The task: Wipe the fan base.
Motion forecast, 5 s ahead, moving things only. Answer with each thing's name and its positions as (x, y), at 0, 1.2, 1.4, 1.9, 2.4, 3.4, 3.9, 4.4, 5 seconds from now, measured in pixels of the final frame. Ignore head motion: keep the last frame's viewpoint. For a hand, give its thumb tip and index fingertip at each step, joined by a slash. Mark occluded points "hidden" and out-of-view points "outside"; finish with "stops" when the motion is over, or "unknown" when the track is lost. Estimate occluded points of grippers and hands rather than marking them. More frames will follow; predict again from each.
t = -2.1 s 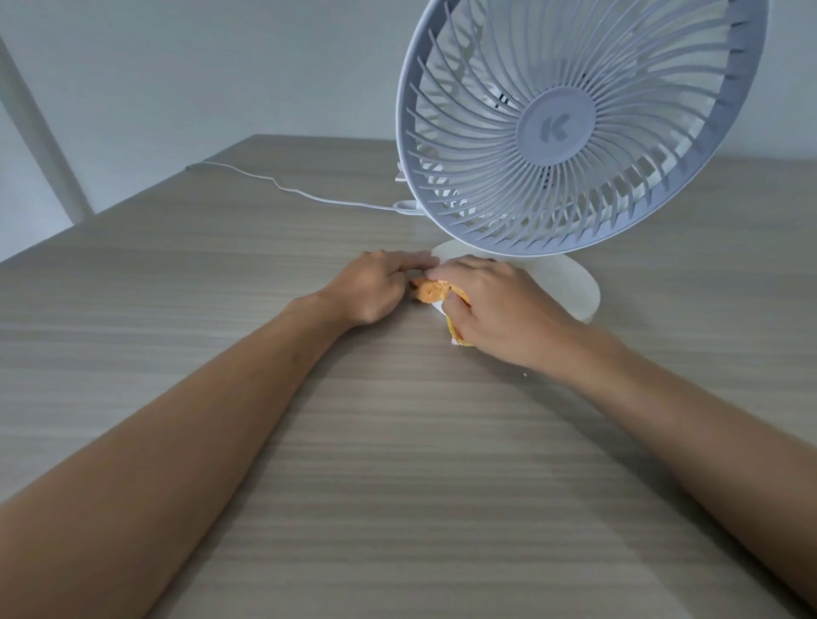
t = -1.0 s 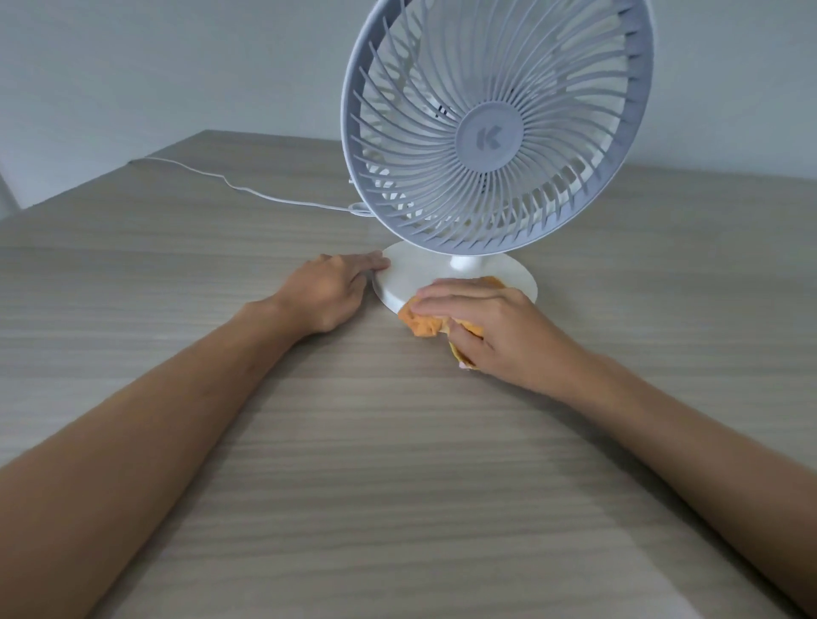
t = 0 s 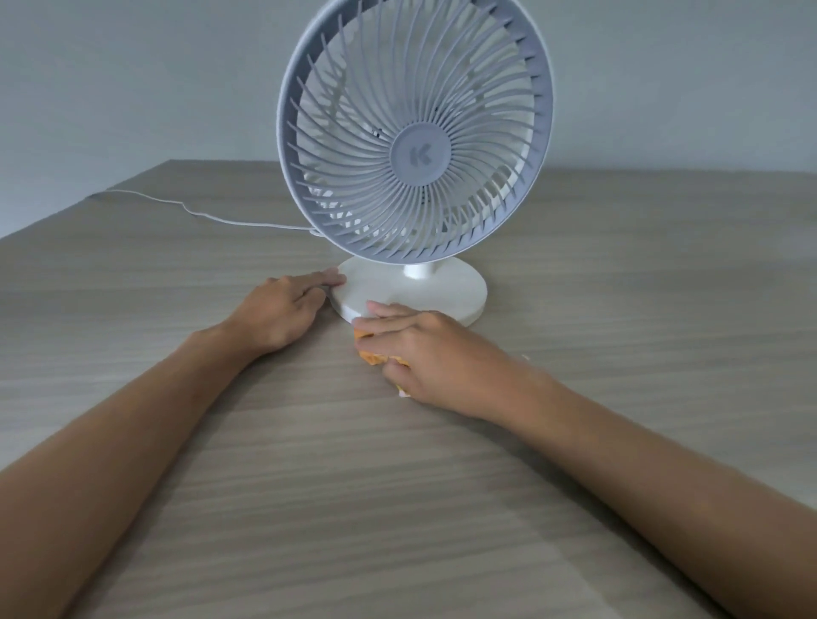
orange towel: (373, 352) (438, 348) (453, 364) (369, 359) (305, 310) (406, 345) (310, 309) (260, 285) (340, 342)
left hand: (317, 293)/(346, 278) (321, 296)/(336, 267) (324, 296)/(338, 275) (356, 300)/(346, 298) (322, 314)/(305, 294) (407, 345)/(387, 332) (316, 307)/(302, 301) (260, 282)/(261, 274) (341, 340)/(348, 326)
right hand: (395, 355)/(391, 370) (442, 371)/(444, 371) (366, 379)/(391, 337) (418, 312)/(389, 297) (482, 335)/(443, 308) (484, 325)/(427, 312) (478, 329)/(429, 312) (470, 336)/(427, 315) (465, 327)/(424, 315)

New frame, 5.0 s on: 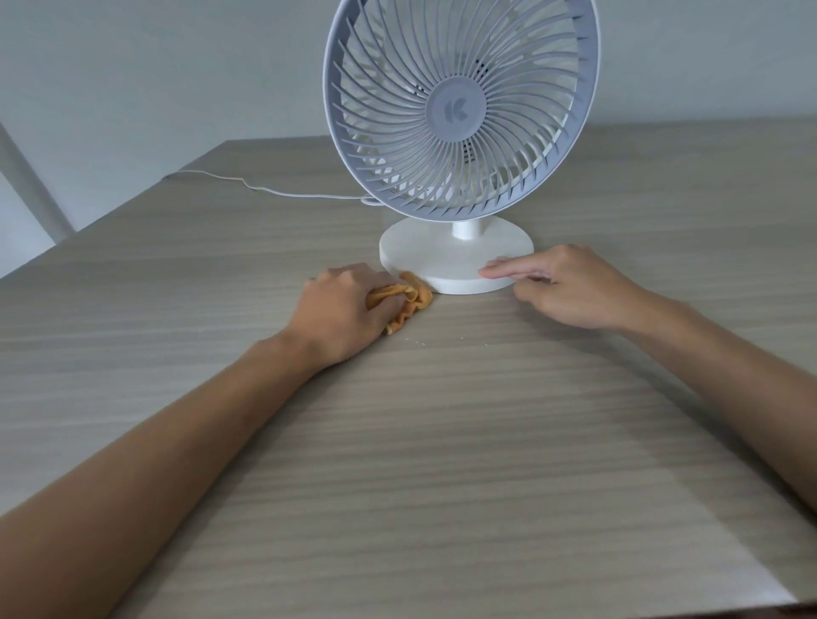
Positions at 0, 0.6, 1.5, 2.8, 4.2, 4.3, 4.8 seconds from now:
orange towel: (401, 299) (509, 326) (337, 280) (529, 345) (489, 323) (456, 336) (394, 355)
left hand: (402, 297)/(406, 286) (521, 341)/(522, 299) (334, 280)/(344, 266) (406, 252)/(393, 225) (408, 254)/(391, 239) (408, 254)/(392, 239) (389, 243)/(378, 228)
right hand: (520, 284)/(479, 273) (513, 279)/(478, 276) (505, 268)/(476, 277) (503, 327)/(495, 314) (496, 329)/(478, 316) (473, 350)/(449, 338) (413, 362)/(394, 356)

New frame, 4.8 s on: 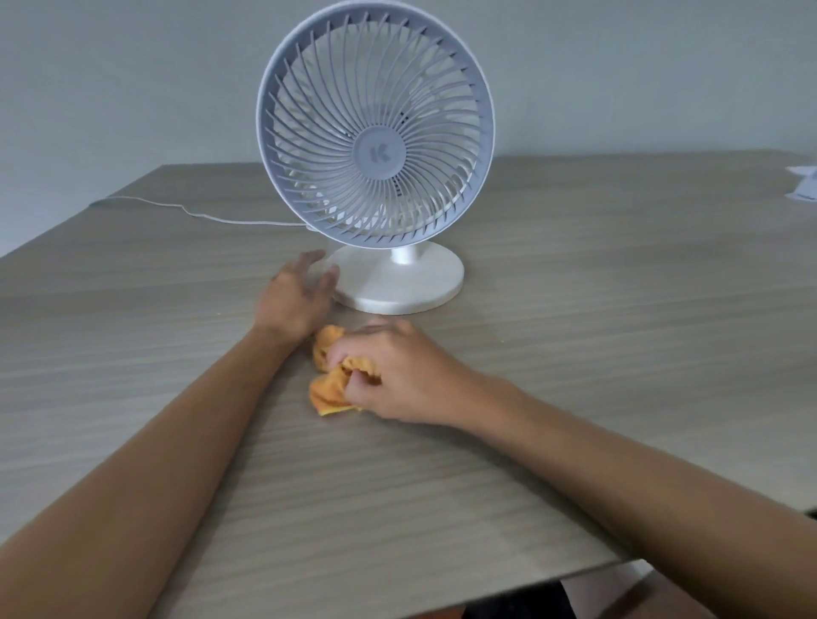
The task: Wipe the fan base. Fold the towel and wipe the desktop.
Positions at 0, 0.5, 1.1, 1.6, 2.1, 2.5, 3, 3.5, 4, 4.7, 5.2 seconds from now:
orange towel: (338, 373) (421, 365) (374, 334) (324, 304) (275, 280) (316, 285) (243, 311) (323, 316) (342, 296) (352, 374) (398, 332)
left hand: (333, 269)/(322, 255) (361, 357)/(371, 333) (381, 239)/(377, 236) (314, 188)/(329, 132) (299, 149)/(288, 123) (278, 129)/(276, 106) (276, 147)/(253, 166) (210, 280)/(169, 297) (200, 272)/(173, 296) (303, 240)/(325, 281) (340, 325)/(350, 274)
right hand: (356, 378)/(338, 374) (414, 345)/(395, 327) (390, 313)/(398, 302) (355, 233)/(324, 206) (357, 209)/(358, 202) (327, 183)/(340, 163) (318, 173)/(314, 171) (342, 241)/(350, 238) (453, 209)/(446, 203) (310, 279)/(333, 291) (387, 255)/(378, 244)

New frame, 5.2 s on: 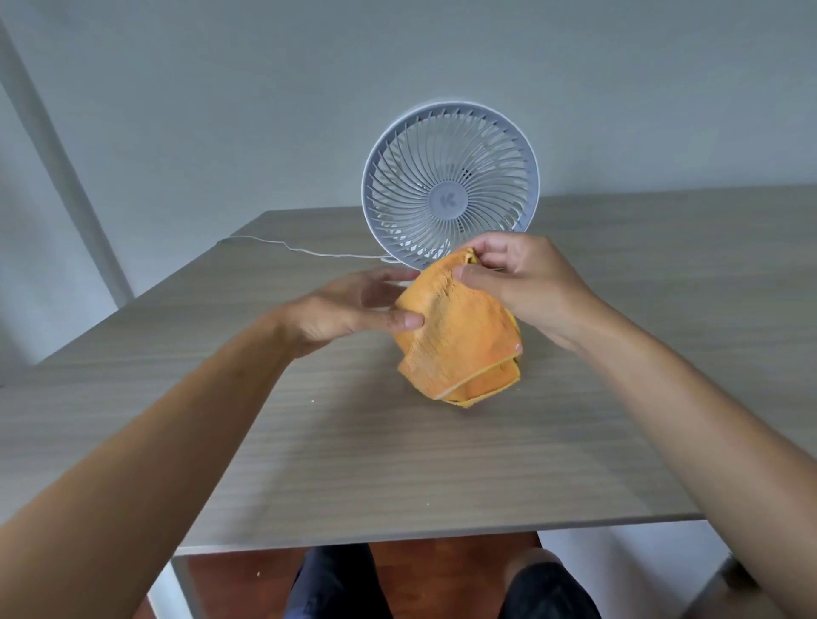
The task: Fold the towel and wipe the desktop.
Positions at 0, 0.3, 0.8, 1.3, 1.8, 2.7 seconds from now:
orange towel: (460, 329) (511, 291) (522, 346) (400, 394) (376, 432) (277, 393)
left hand: (417, 322)/(424, 289) (473, 271)/(461, 266) (453, 330)/(472, 325) (331, 427)/(358, 424) (381, 409)/(365, 408) (421, 370)/(394, 343)
right hand: (454, 272)/(448, 264) (541, 235)/(536, 229) (548, 356)/(542, 347) (447, 430)/(440, 421) (422, 444)/(419, 431) (508, 388)/(532, 347)

